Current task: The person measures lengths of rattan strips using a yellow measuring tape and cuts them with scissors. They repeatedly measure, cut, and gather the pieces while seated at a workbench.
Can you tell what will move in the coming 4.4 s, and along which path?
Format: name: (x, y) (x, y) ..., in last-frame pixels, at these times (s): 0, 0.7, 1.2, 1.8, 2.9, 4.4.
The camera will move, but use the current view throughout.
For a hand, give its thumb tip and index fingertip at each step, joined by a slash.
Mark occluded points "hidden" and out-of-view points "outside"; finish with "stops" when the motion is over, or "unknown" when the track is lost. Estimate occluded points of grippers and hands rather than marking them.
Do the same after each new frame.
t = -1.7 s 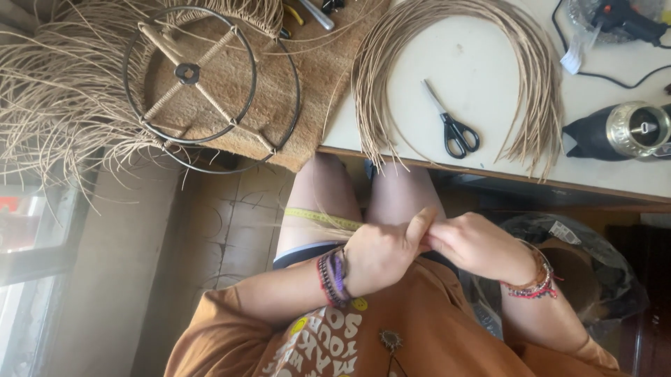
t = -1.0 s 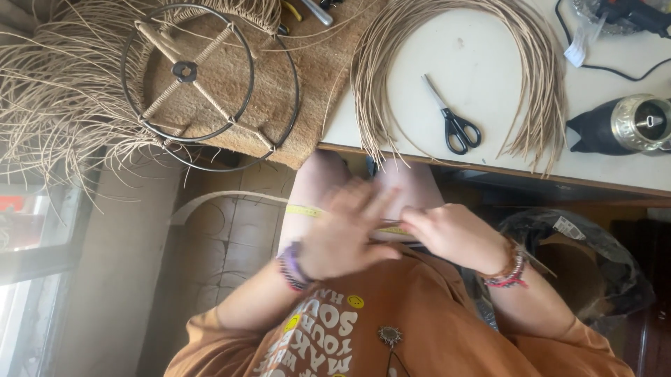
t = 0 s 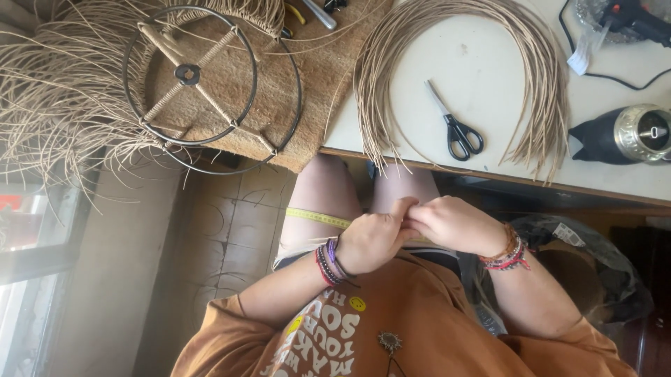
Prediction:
black-handled scissors: (452, 123) (450, 120) (452, 186) (399, 210) (449, 161) (472, 78)
small bunch of rattan strips: (330, 240) (358, 190) (356, 181) (373, 202) (382, 200) (452, 102)
long rattan strand, folded into lengths: hidden (435, 194) (420, 173) (444, 196) hidden (639, 252)
left hand: (416, 236)/(412, 200) (364, 192)/(364, 199) (356, 184)/(353, 202) (376, 206)/(375, 220) (381, 205)/(380, 228) (298, 195)/(306, 162)
right hand: (411, 222)/(406, 222) (458, 151)/(469, 125) (447, 218)/(441, 192) (399, 248)/(394, 222) (436, 187)/(453, 158) (597, 206)/(597, 198)

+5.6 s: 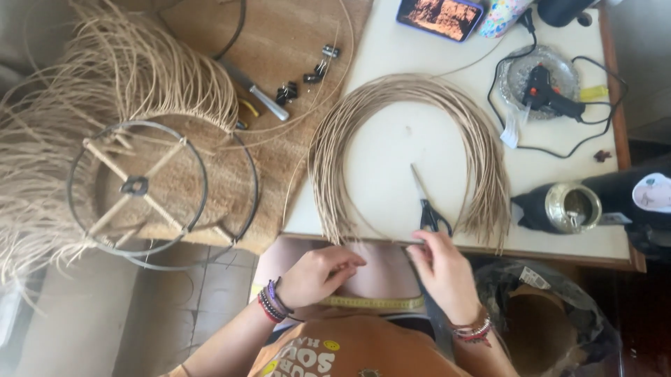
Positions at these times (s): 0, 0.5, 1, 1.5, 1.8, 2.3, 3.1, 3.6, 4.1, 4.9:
yellow measuring tape: (359, 303) (357, 280) (371, 303) (359, 271) (369, 300) (372, 293) (379, 263) (379, 251) (369, 252) (388, 284)
long rattan strand, folded into lengths: (393, 243) (342, 250) (370, 271) (376, 243) (355, 263) (363, 251) (377, 257) (380, 245) (370, 248) (388, 279)
left hand: (352, 267)/(362, 264) (353, 289)/(353, 275) (366, 295)/(362, 288) (321, 269)/(314, 262) (366, 299)/(360, 291) (368, 300)/(364, 283) (373, 260)/(373, 247) (348, 217)/(347, 219) (306, 207)/(304, 207) (353, 272)/(343, 274)
right hand: (412, 251)/(415, 237) (362, 260)/(359, 265) (382, 277)/(384, 273) (390, 250)/(389, 261) (375, 269)/(368, 270) (385, 264)/(378, 265) (395, 266)/(393, 267) (416, 268)/(405, 264) (442, 288)/(437, 287) (429, 289)/(423, 289)

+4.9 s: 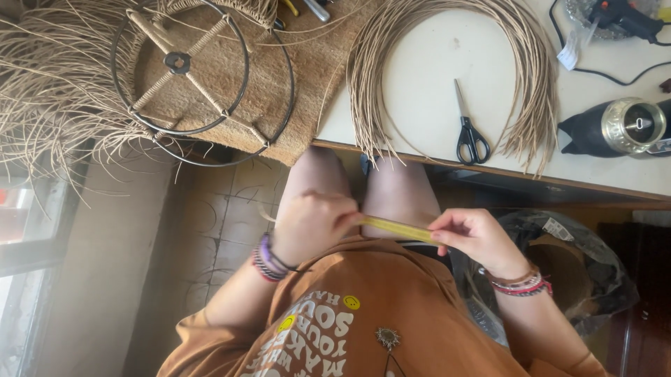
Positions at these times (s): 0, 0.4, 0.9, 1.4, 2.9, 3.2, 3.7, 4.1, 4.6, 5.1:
yellow measuring tape: (393, 227) (353, 223) (380, 233) (374, 220) (444, 227) (447, 233) (384, 222) (376, 228) stops
long rattan strand, folded into lengths: (393, 224) (354, 221) (386, 225) (373, 220) (443, 230) (446, 233) (457, 238) (457, 235) (439, 195) (428, 185)
left hand: (359, 218)/(348, 222) (278, 205)/(268, 214) (383, 227)/(379, 226) (305, 203)/(299, 216) (427, 226)/(420, 230) (426, 229)/(421, 233) (454, 244)/(456, 237) (456, 234)/(453, 237) (429, 200)/(428, 205) (392, 185)/(399, 196)
right hand: (434, 235)/(428, 236) (422, 238)/(420, 239) (390, 230)/(386, 230) (456, 236)/(454, 237) (472, 239)/(469, 235) (474, 240)/(470, 238) (470, 244)/(468, 240) (463, 239)/(461, 236) (449, 188)/(445, 181) (458, 157)/(475, 150)

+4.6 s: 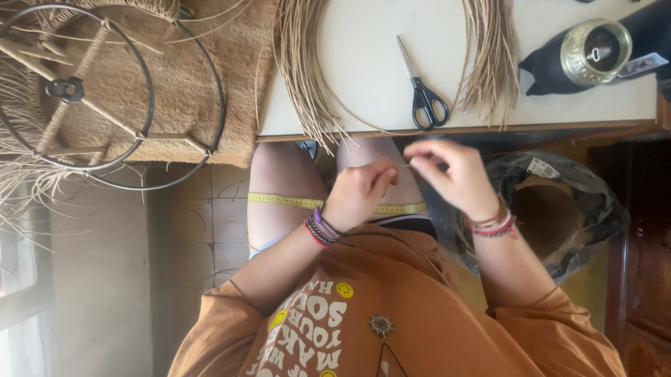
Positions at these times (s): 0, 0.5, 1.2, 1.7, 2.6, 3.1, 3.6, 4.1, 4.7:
black-handled scissors: (418, 87) (419, 86) (394, 220) (357, 201) (407, 121) (383, 91) stops
long rattan strand, folded into lengths: (404, 165) (387, 160) (366, 151) (331, 185) (350, 192) (337, 196) (349, 206) (345, 198) (360, 186)
left hand: (395, 173)/(396, 177) (349, 167)/(360, 177) (332, 169)/(347, 172) (339, 184)/(348, 195) (346, 202)/(347, 216) (339, 204)/(338, 217) (347, 168)/(348, 167) (343, 172)/(348, 165) (358, 173)/(359, 168)
right hand: (411, 158)/(406, 151) (423, 116)/(439, 106) (397, 259)/(384, 225) (351, 239)/(355, 206) (396, 150)/(407, 119) (378, 141)/(366, 142) (357, 179)/(341, 183) (350, 198)/(331, 204) (368, 190)/(374, 217)

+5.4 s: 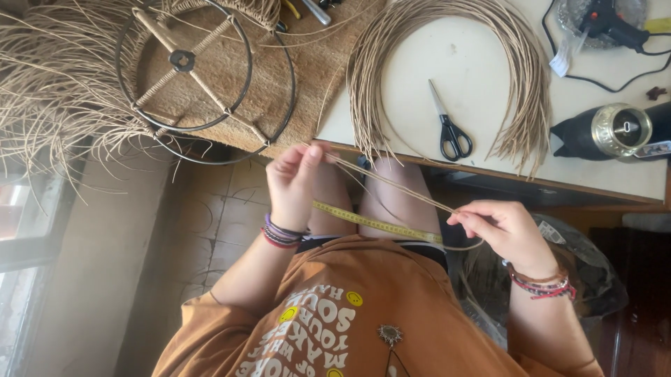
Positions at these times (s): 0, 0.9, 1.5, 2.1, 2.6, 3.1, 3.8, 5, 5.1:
black-handled scissors: (446, 123) (446, 123) (446, 123) (446, 123) (446, 123) (446, 123) (443, 129) (403, 210) (404, 210)
long rattan strand, folded into lengths: (390, 183) (396, 217) (333, 217) (364, 219) (386, 232) (379, 219) (377, 184) (379, 199) (380, 199)
left hand: (319, 145)/(329, 155) (395, 222)/(385, 215) (402, 242)/(394, 194) (303, 209)/(308, 205) (369, 232)/(362, 233) (391, 238)/(389, 196) (355, 192)/(352, 205) (369, 204)/(365, 214) (369, 204)/(365, 214)
right hand: (462, 214)/(451, 221) (402, 218)/(399, 222) (389, 221)/(388, 224) (423, 225)/(417, 228) (405, 227)/(401, 233) (393, 220)/(391, 223) (445, 155)/(456, 136) (394, 247)/(388, 219) (397, 246)/(390, 223)

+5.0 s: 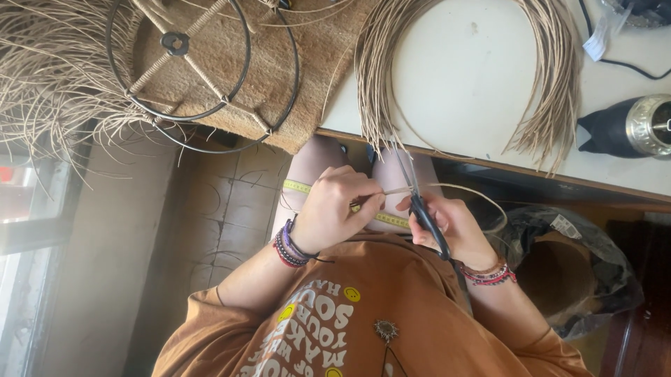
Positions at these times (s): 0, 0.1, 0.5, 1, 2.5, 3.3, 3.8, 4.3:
black-handled scissors: (418, 204) (419, 204) (426, 213) (456, 113) stops
long rattan strand, folded into lengths: (392, 192) (394, 191) (403, 217) (396, 218) (402, 169) (406, 199) (412, 216) (382, 204)
left hand: (381, 197)/(376, 207) (381, 197)/(377, 207) (392, 223)/(390, 239) (387, 225)/(384, 238) (403, 172)/(416, 168) (338, 161)/(354, 151) (403, 219)/(400, 212) (336, 212)/(330, 167)
right hand: (406, 241)/(401, 211) (409, 240)/(402, 215) (414, 242)/(416, 240) (458, 139)/(472, 121) (402, 187)/(395, 205) (473, 220)/(471, 235) (427, 218)/(416, 216) (446, 218)/(433, 207)

